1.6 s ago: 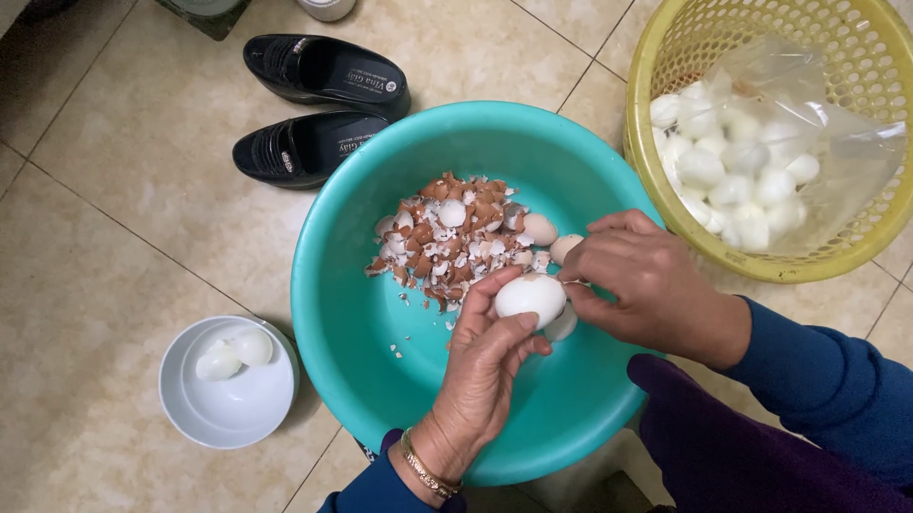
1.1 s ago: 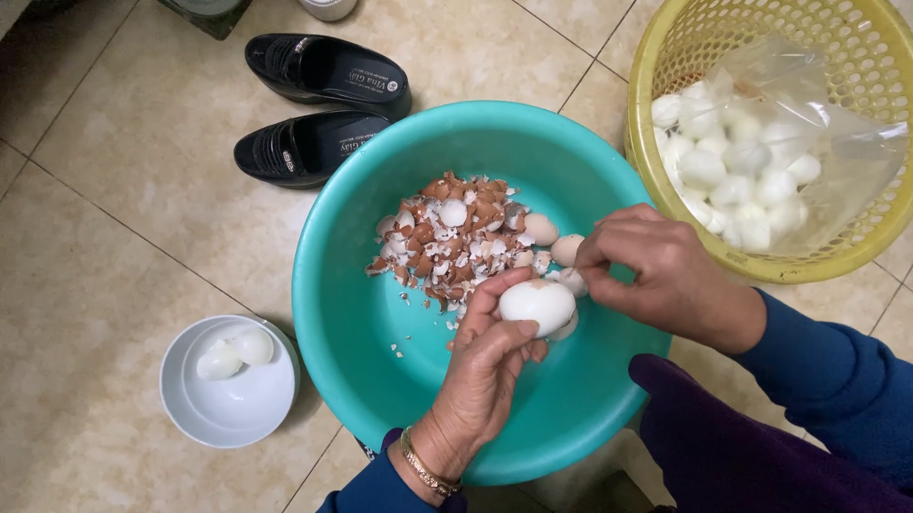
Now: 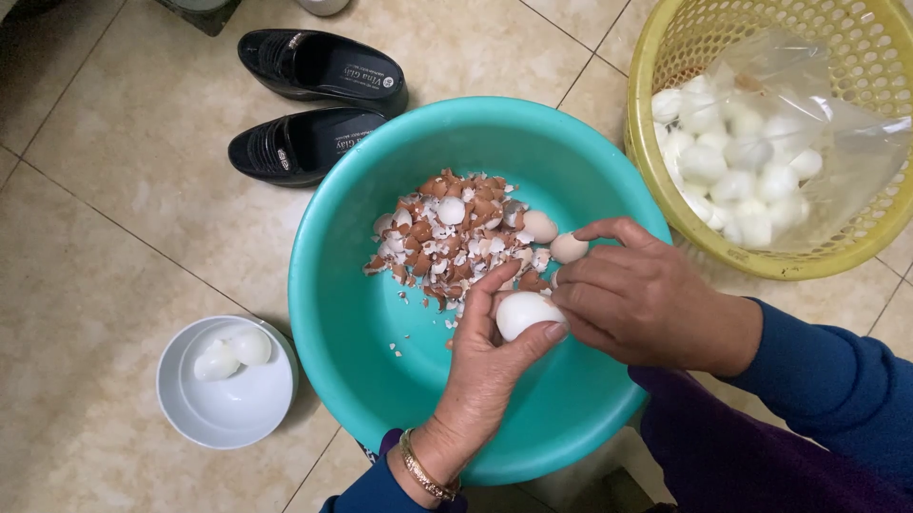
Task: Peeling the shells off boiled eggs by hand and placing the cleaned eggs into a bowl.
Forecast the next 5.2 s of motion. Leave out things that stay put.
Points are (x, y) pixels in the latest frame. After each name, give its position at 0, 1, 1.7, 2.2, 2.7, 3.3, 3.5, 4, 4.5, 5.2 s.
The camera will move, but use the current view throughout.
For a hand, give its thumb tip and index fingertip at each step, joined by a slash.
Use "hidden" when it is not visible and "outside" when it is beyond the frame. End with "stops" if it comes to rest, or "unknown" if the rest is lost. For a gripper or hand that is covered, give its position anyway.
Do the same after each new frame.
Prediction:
peeled white boiled egg: (529, 316) (532, 311) (526, 308) (523, 301) (524, 301) (526, 304) (524, 299) (517, 297) stops
left hand: (556, 334)/(519, 264) (544, 344)/(494, 243) (544, 341)/(491, 241) (538, 331)/(482, 245) (542, 331)/(485, 244) (546, 335)/(488, 245) (537, 327)/(489, 245) (518, 314)/(507, 264) (537, 329)/(511, 271) (486, 292)/(529, 280)
right hand: (563, 309)/(563, 300) (604, 258)/(594, 257) (574, 303)/(570, 292) (585, 284)/(592, 282) (575, 306)/(569, 293) (579, 300)/(577, 296) (585, 296)/(580, 298) (563, 301)/(562, 295) (572, 301)/(565, 294) (596, 279)/(593, 271)

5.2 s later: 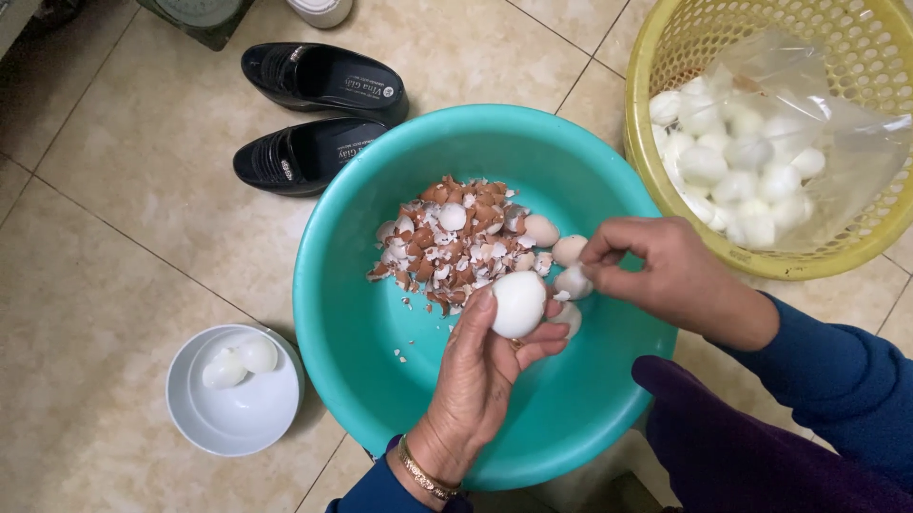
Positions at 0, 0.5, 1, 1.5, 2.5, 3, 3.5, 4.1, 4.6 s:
left hand: (485, 293)/(528, 281) (509, 310)/(517, 276) (511, 310)/(518, 278) (512, 310)/(521, 277) (517, 315)/(520, 278) (513, 312)/(521, 278) (494, 302)/(521, 277) (494, 299)/(510, 272) (504, 307)/(509, 275)
right hand: (595, 279)/(593, 271) (558, 297)/(558, 280) (564, 298)/(563, 284) (567, 296)/(566, 284) (574, 290)/(575, 286) (574, 293)/(574, 287) (584, 279)/(577, 283) (556, 308)/(562, 295) (573, 287)/(571, 284)

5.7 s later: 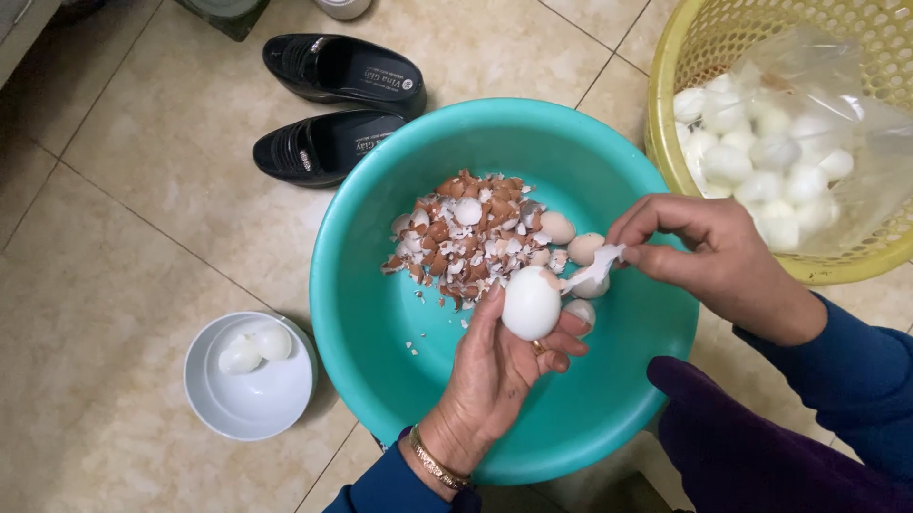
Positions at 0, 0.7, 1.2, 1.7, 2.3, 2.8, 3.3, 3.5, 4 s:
peeled white boiled egg: (531, 302) (530, 292) (539, 295) (538, 298) (512, 319) (489, 302) (401, 306) (359, 333) (317, 369)
pale beige unpeeled egg: (591, 282) (591, 282) (591, 282) (591, 282) (591, 282) (591, 282) (591, 282) (590, 279) (617, 273)
left hand: (494, 284)/(558, 288) (493, 283)/(549, 278) (504, 286)/(549, 278) (507, 288)/(552, 283) (485, 282)/(553, 321) (451, 276)/(526, 295) (430, 331)/(353, 277) (389, 346)/(295, 325) (331, 372)/(295, 363)
right hand: (636, 261)/(629, 262) (574, 286)/(570, 269) (578, 282)/(572, 268) (583, 280)/(576, 269) (593, 261)/(601, 261) (580, 333)/(568, 325) (593, 306)/(580, 282) (598, 288)/(586, 270) (624, 287)/(608, 272)

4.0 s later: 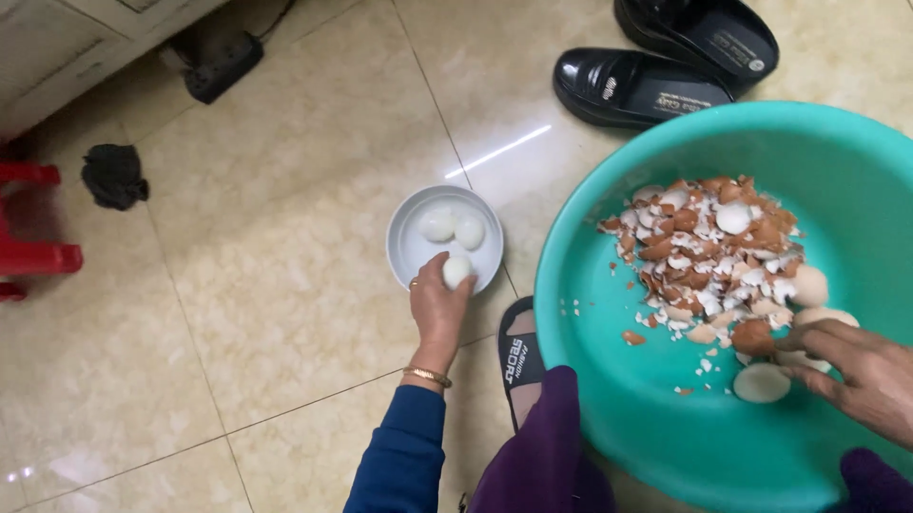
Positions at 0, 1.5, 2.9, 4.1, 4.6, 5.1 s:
peeled white boiled egg: (456, 272) (426, 268) stops
pale beige unpeeled egg: (802, 361) (742, 339) hidden hidden outside (782, 354)
left hand: (470, 282)/(446, 257) (583, 241)/(567, 195) unknown
right hand: (795, 378)/(784, 355) (751, 363)/(749, 318) unknown

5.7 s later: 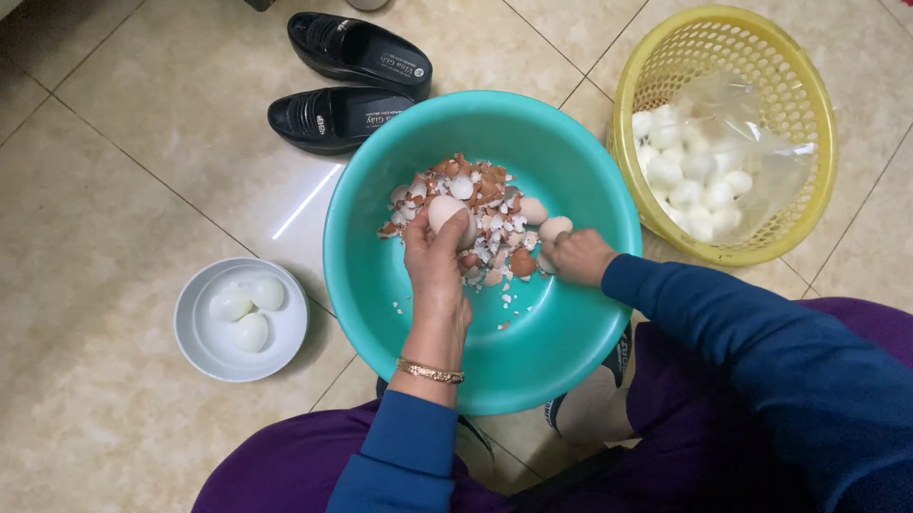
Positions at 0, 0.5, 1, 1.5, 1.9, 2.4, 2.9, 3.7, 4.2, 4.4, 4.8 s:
pale beige unpeeled egg: (449, 219) (422, 222) (421, 245) (444, 274) (444, 261) (452, 275) stops
pale beige unpeeled egg: (548, 261) (548, 254) (515, 267) (475, 283) stops
beige unpeeled egg: (555, 229) (555, 229) (555, 229) (555, 229) (563, 218) (537, 230) (488, 245) (462, 233) (448, 235) (427, 243) (403, 247)
pinkish beige unpeeled egg: (532, 211) (532, 211) (532, 211) (532, 211) (532, 211) (532, 211) (532, 211) (555, 192) (550, 204) (547, 220) (505, 280)
left hand: (462, 212)/(437, 209) (428, 215)/(405, 219) (428, 236)/(404, 243) (455, 282)/(429, 272) (451, 269)/(423, 252) (510, 242)/(492, 236) (462, 245)/(471, 230) (435, 241)/(446, 232) (422, 234)/(437, 237) (399, 240)/(420, 238) (377, 249)/(393, 244)
right hand: (557, 256)/(558, 249) (559, 257)/(552, 248) (514, 275)/(517, 265) (499, 265)/(509, 259) (556, 217)/(568, 206) (546, 227)/(550, 213) (560, 215)/(569, 188) (564, 197)/(555, 179) (578, 184)/(535, 182) (565, 199)/(534, 205) (491, 279)/(503, 265)

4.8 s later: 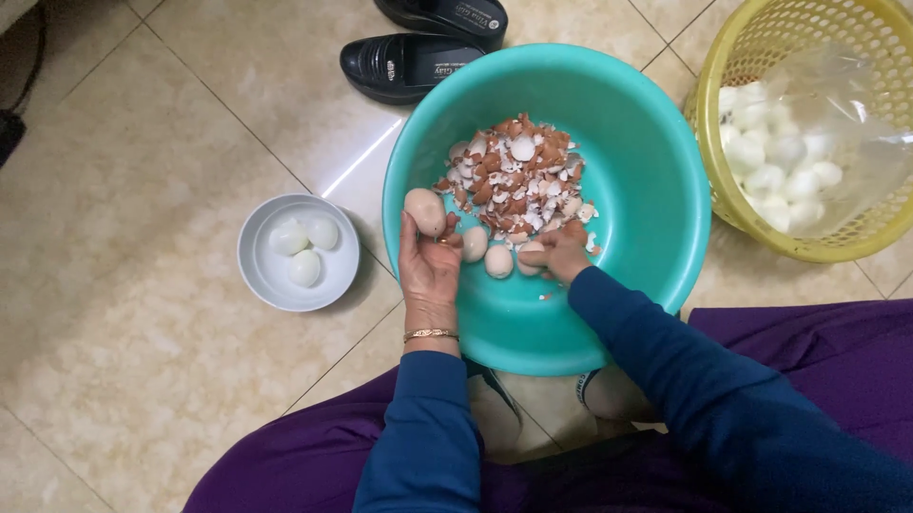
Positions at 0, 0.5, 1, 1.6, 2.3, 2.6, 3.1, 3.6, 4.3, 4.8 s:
beige unpeeled egg: (424, 211) (434, 218) (544, 193) (758, 335) (758, 258) (742, 257) (722, 251) (729, 255) (706, 266) (700, 259)
pinkish beige unpeeled egg: (531, 258) (545, 274) stops
left hand: (402, 212)/(419, 209) (408, 213)/(434, 202) (505, 172)/(515, 126) (689, 276)/(683, 199) (721, 276)/(674, 163) (704, 266)/(655, 167) (704, 262)/(672, 185) (663, 238)/(646, 187) (630, 233)/(635, 203) (649, 250)/(636, 196)
right hand: (517, 256)/(532, 243) (541, 232)/(552, 214) outside (809, 290)/(802, 225) (763, 214)/(759, 158) (734, 231)/(729, 163) (688, 237)/(694, 168) (710, 256)/(711, 191) (679, 268)/(682, 223) (669, 262)/(674, 211)

